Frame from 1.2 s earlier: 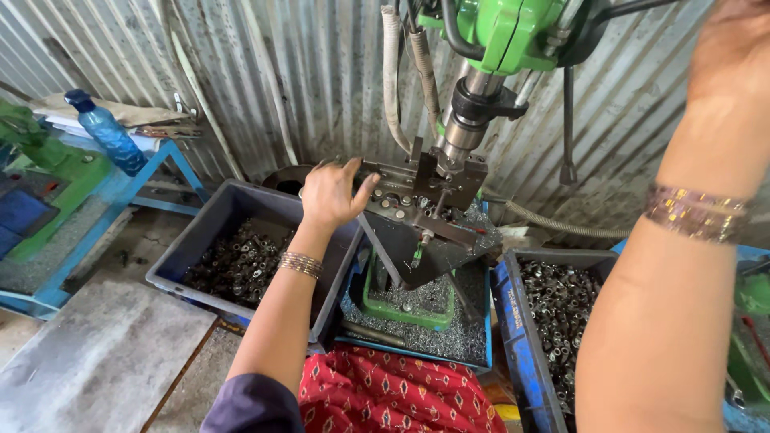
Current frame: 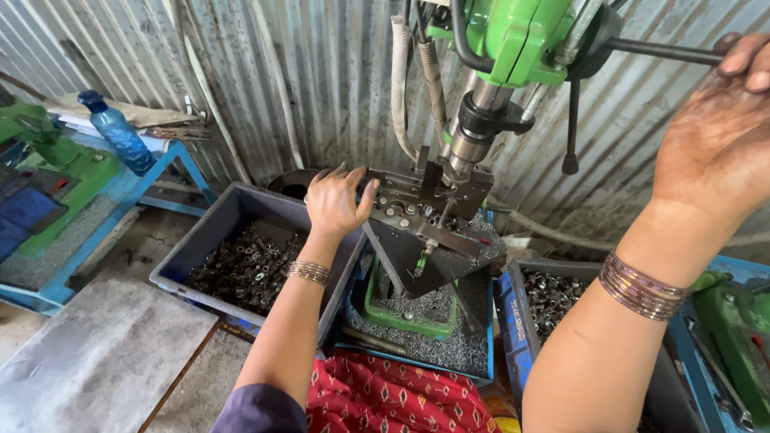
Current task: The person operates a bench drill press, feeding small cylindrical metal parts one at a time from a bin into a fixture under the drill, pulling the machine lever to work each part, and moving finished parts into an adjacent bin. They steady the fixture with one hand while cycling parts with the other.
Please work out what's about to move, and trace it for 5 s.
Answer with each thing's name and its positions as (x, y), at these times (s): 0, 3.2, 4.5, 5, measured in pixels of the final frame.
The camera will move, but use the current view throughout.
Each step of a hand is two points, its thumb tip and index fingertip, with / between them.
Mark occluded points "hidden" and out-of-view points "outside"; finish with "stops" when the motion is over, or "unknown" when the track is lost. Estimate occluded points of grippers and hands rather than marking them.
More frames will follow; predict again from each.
black drill press feed lever: (668, 52) (684, 0) stops
metal toggle clamp with flat handle: (390, 214) (361, 239) stops
left hand: (376, 181)/(362, 169) (454, 260)/(456, 229) (456, 215)/(427, 205) (444, 209)/(429, 198)
right hand: (756, 82)/(724, 103) outside outside outside

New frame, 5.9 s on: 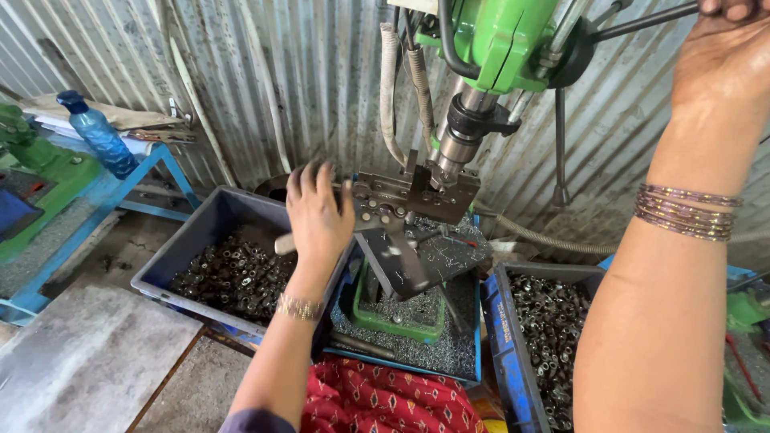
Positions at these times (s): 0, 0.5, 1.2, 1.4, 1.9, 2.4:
black drill press feed lever: (650, 20) (637, 45) (616, 55) (616, 58) (619, 65) (623, 69)
metal toggle clamp with flat handle: (363, 220) (376, 214) stops
left hand: (346, 182)/(326, 159) (366, 169)/(354, 153) (368, 164)/(354, 159) (369, 164)/(354, 161) (371, 166)/(358, 166) (372, 168)/(359, 166)
right hand: outside (750, 42)/(724, 76) (687, 68)/(663, 102) (688, 74)/(664, 108) (704, 83)/(672, 116) (714, 92)/(678, 122)

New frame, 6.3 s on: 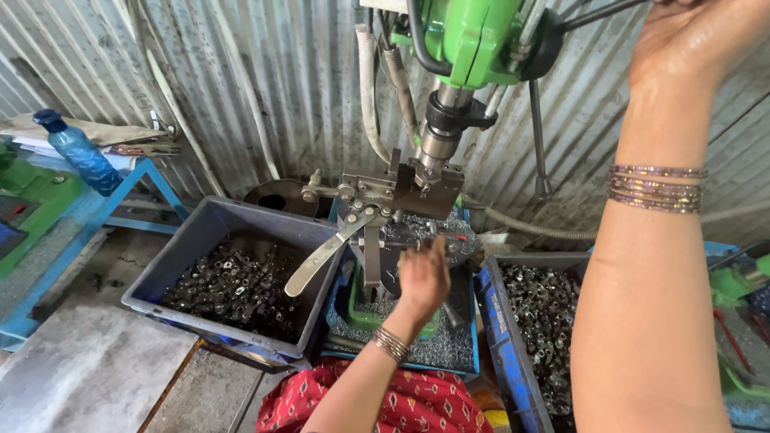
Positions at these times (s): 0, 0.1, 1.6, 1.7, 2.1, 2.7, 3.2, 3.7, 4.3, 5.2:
black drill press feed lever: hidden (610, 9) hidden (603, 14) (588, 41) (583, 49) (581, 53) (579, 58) (580, 62) (602, 17)
metal toggle clamp with flat handle: (343, 236) (343, 236) (363, 210) (362, 210) (362, 207) (365, 206) (365, 204) (364, 203) (364, 204) (348, 219)
left hand: (443, 256)/(439, 246) (462, 252)/(451, 237) (357, 184)/(346, 149) (357, 185)/(347, 153) (356, 183)/(346, 153) (351, 181)/(346, 154) (349, 179)/(348, 154) (350, 178)/(347, 153) (349, 179)/(348, 154) (356, 207)/(343, 186)

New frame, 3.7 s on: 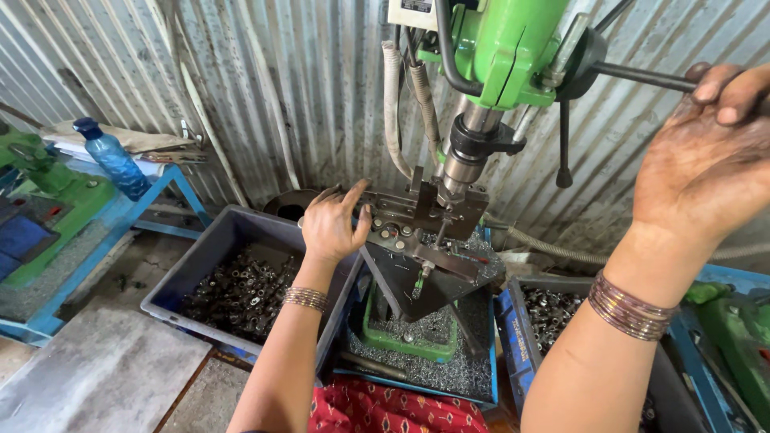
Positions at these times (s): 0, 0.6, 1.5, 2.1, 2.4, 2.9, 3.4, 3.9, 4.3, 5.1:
black drill press feed lever: (650, 78) (651, 84) (668, 30) (690, 12) (676, 19) (679, 23) (679, 24) (680, 25) (682, 26) (678, 22)
metal toggle clamp with flat handle: (381, 236) (381, 238) (362, 259) (353, 284) (353, 284) (353, 284) (353, 284) (353, 284) (353, 284) (363, 259)
small cylindrical metal part: hidden hidden hidden (416, 236) (214, 296) hidden hidden hidden hidden hidden
left hand: (367, 206)/(365, 177) (366, 206)/(365, 178) (372, 241)/(358, 215) (383, 222)/(405, 224) (453, 259)/(465, 251) (450, 265)/(448, 257) (490, 274)/(488, 286) (457, 237)/(447, 227) (446, 232)/(421, 219) (352, 231)/(325, 199)
right hand: (765, 112)/(702, 142) outside/(708, 161) outside outside outside outside unknown

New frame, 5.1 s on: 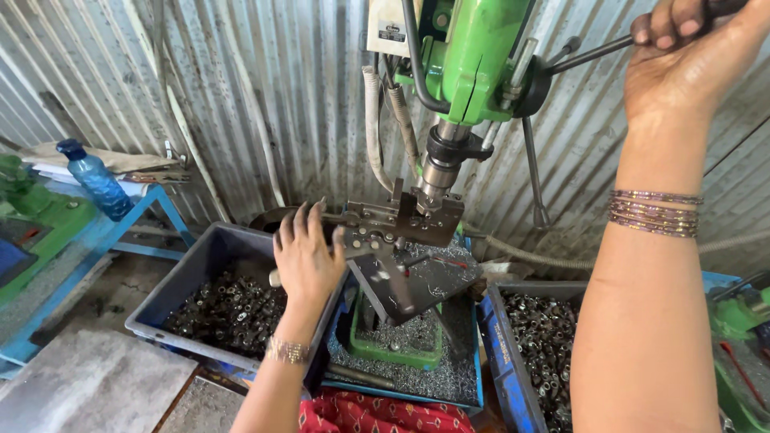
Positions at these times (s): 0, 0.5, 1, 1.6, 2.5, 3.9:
black drill press feed lever: (597, 52) (588, 59) (580, 91) (574, 99) (579, 115) (575, 118)
metal toggle clamp with flat handle: (353, 247) (362, 236) (363, 240) (351, 247) (348, 264) (356, 254)
left hand: (342, 229)/(318, 202) (357, 220)/(347, 185) (355, 222)/(345, 189) (348, 224)/(340, 192) (347, 230)/(338, 202) (351, 224)/(342, 195)
right hand: outside/(706, 21) (753, 13)/(692, 50) (737, 90)/(681, 105) (724, 107)/(658, 130) (730, 130)/(666, 145) (700, 151)/(653, 163)

